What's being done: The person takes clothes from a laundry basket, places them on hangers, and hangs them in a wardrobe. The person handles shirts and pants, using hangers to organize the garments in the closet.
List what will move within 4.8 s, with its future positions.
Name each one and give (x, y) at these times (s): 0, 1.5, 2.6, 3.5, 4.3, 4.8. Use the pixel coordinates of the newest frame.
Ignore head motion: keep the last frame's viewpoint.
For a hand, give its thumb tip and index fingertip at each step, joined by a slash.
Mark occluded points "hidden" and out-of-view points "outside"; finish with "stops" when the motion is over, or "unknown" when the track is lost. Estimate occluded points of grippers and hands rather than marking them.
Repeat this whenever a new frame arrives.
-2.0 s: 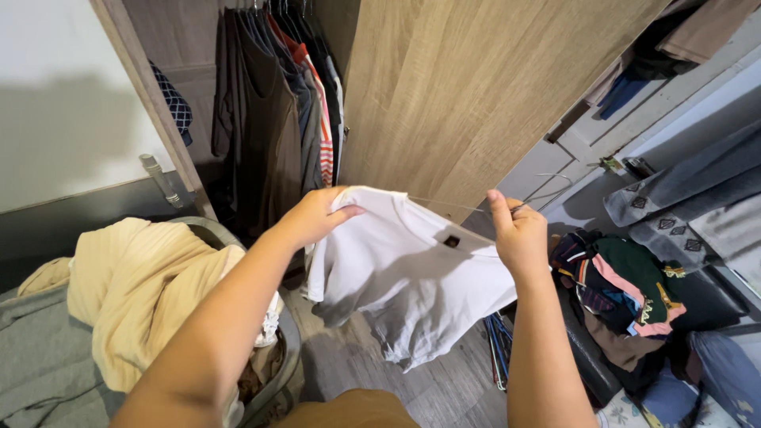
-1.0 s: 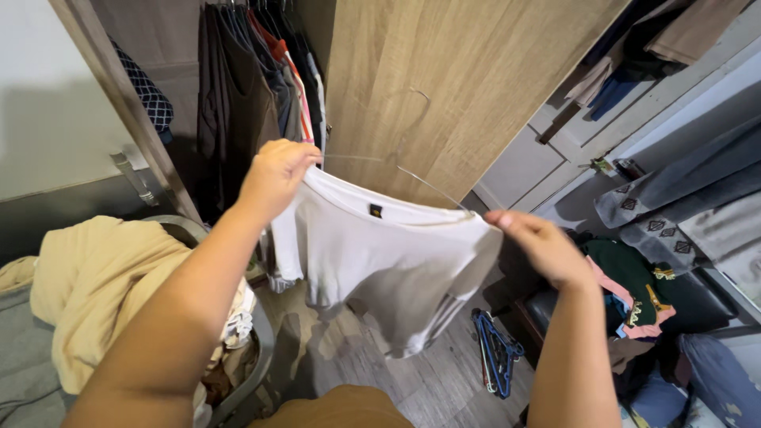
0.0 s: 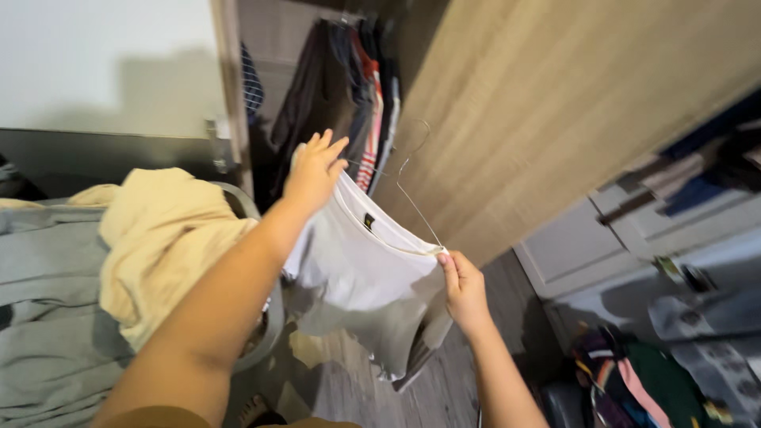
white T-shirt: (363, 273) (280, 104) (318, 96) (307, 121) stops
silver wire hanger: (397, 181) (292, 12) (358, 10) (335, 22) stops
cream ribbed top with white trim: (167, 244) (167, 244) (167, 244) (190, 264) (189, 253) (233, 246)
bunch of dark and striped tops on hangers: (351, 95) (351, 95) (378, 60) (365, 113) stops
left hand: (345, 166)/(343, 141) (304, 143)/(293, 120) (365, 109)/(363, 81) (183, 236)/(144, 210) (211, 304)/(132, 272) (212, 300)/(209, 285)
right hand: (443, 259)/(438, 262) (311, 89)/(314, 86) (377, 111)/(381, 93) (242, 199)/(239, 181) (252, 263)/(250, 251) (307, 279)/(323, 253)

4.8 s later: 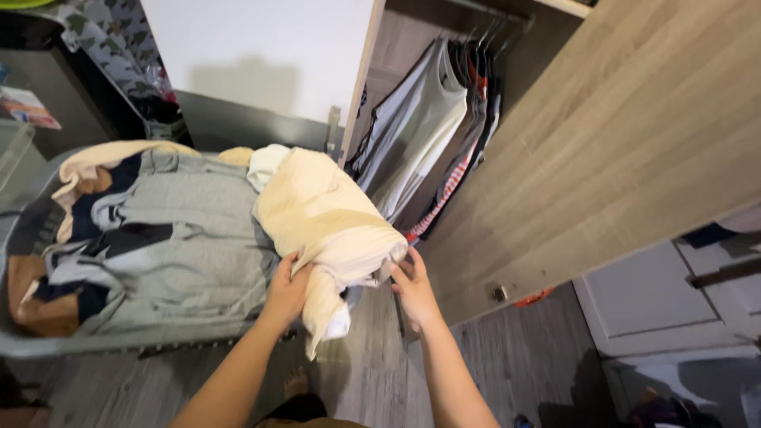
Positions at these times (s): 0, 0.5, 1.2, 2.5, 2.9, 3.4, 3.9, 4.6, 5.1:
cream ribbed top with white trim: (327, 226) (307, 239) (184, 224) (135, 240) (110, 235) (156, 246) (171, 240) (170, 227) (170, 227)
left hand: (308, 267)/(305, 253) (279, 207)/(275, 187) (6, 172)/outside (144, 252)/(75, 198) (159, 261)/(111, 214) (143, 232)/(155, 222) (63, 262)/(70, 245) outside outside
right hand: (393, 268)/(408, 249) (367, 300)/(375, 282) (279, 252)/(287, 246) (239, 178)/(231, 187) (213, 181)/(205, 190) (219, 171)/(256, 145) (132, 245)/(141, 216) outside outside

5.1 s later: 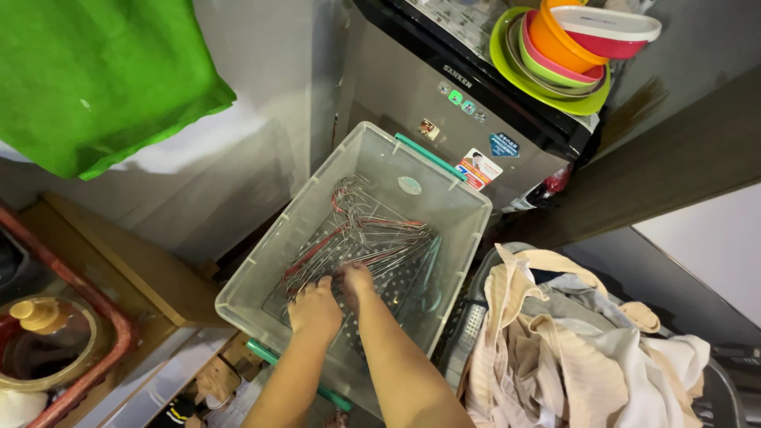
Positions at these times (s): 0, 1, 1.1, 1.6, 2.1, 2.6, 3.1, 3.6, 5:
cream ribbed top with white trim: (577, 363) (577, 363) (577, 363) (577, 363) (577, 363) (588, 385) outside outside outside
silver wire hanger: hidden (403, 243) (406, 247) (429, 259) (579, 325) outside outside outside outside
left hand: (330, 304)/(324, 276) (392, 283)/(402, 285) (392, 281)/(404, 284) (383, 267)/(391, 273) (465, 300)/(460, 266) (564, 316)/(573, 301) outside outside outside
right hand: (344, 261)/(342, 264) (402, 252)/(390, 251) (407, 254)/(394, 256) (441, 259)/(435, 262) (595, 324)/(566, 340) outside/(689, 423) outside outside outside

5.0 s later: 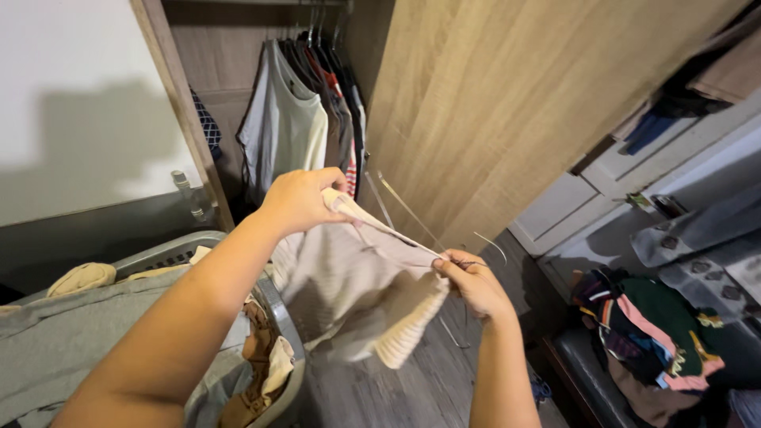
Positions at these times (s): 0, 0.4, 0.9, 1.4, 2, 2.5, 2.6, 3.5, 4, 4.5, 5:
cream ribbed top with white trim: (357, 279) (348, 233) (358, 220) (360, 212) (322, 197) (361, 226) (363, 228) (348, 226) (313, 216) (243, 137) (231, 132)
silver wire hanger: (452, 258) (436, 221) (505, 173) (502, 161) (413, 180) (398, 163) (386, 160) (361, 137) (311, 123) (250, 43) (235, 44)
left hand: (354, 219)/(336, 196) (343, 176)/(327, 166) (363, 172)/(355, 166) (365, 172)/(360, 166) (287, 137)/(294, 128) (317, 164)/(307, 164) (330, 168)/(318, 162) (280, 147)/(282, 140) (283, 193)/(270, 172) (274, 172)/(254, 137) (276, 175)/(258, 145)
right hand: (438, 264)/(436, 266) (427, 217)/(418, 230) (506, 152)/(483, 179) (512, 157)/(483, 183) (404, 168)/(411, 192) (380, 162)/(404, 186) (373, 160)/(396, 181) (432, 199)/(426, 203) (360, 174)/(355, 180) (277, 74)/(271, 73) (262, 108)/(262, 107)

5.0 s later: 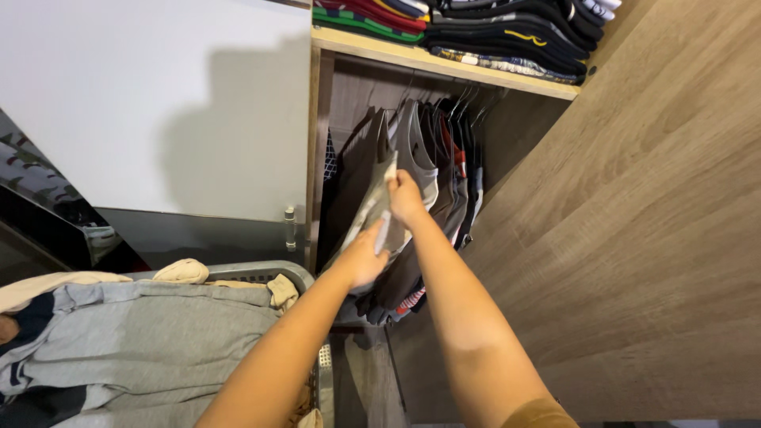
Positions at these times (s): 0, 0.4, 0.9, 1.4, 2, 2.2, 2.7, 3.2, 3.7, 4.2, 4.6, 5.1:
white T-shirt: (414, 155) (414, 155) (391, 169) (395, 179) (394, 184) (406, 179) (449, 166) (451, 181) (424, 127) stops
cream ribbed top with white trim: (363, 202) (355, 210) (348, 166) (344, 155) (353, 152) (365, 162) (393, 197) (398, 208) (400, 196) stops
silver wire hanger: (390, 119) (361, 130) (358, 98) (356, 98) (365, 94) (380, 101) (438, 113) (430, 109) hidden hidden hidden hidden
grey shirt with black panels: (125, 351) (125, 351) (125, 351) (125, 351) (125, 351) (125, 351) (125, 351) (125, 351) (125, 351) (125, 351) (192, 369) (201, 369)
bunch of dark and striped tops on hangers: (454, 178) (454, 178) (454, 178) (454, 178) (454, 178) (454, 178) (461, 160) (465, 156) (439, 164) stops
left hand: (386, 251)/(379, 216) (368, 192)/(351, 174) (345, 194)/(338, 159) (340, 194)/(336, 156) (348, 194)/(346, 156) (373, 196)/(371, 161) (449, 202)/(440, 173) (422, 293)/(424, 272) (245, 333)/(238, 305) outside/(65, 425) outside outside
right hand: (391, 178)/(391, 175) (362, 196)/(362, 183) (421, 194)/(442, 173) (440, 206)/(444, 178) (408, 242)/(424, 222) (421, 191)/(435, 184) (460, 191)/(458, 195) (454, 212)/(465, 186) (282, 296)/(282, 283) (183, 424)/(199, 389) (179, 416)/(190, 393) outside/(220, 385)

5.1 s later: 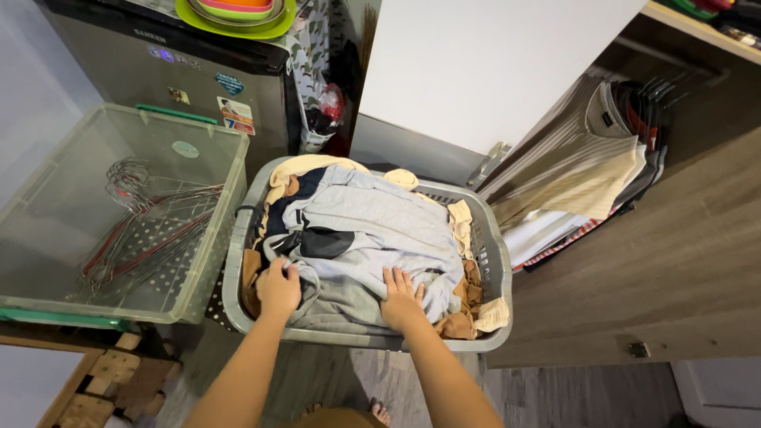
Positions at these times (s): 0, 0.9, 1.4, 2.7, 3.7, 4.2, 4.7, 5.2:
grey shirt with black panels: (363, 256) (379, 255) (428, 242) (404, 272) (332, 244) stops
silver wire hanger: hidden hidden hidden hidden (235, 212) (223, 209) (162, 162) (380, 194)
left hand: (295, 265)/(287, 262) (421, 315)/(417, 316) (398, 268)/(378, 235) (331, 261)/(326, 259) (222, 226)/(221, 222) (197, 210)/(199, 208) (157, 140)/(164, 133) (310, 214)/(298, 188)
right hand: (383, 302)/(387, 268) (406, 247)/(391, 254) (465, 186)/(474, 168) (415, 272)/(419, 258) (267, 213)/(267, 204) (259, 219)/(261, 212) (198, 213)/(223, 164) (388, 180)/(377, 197)

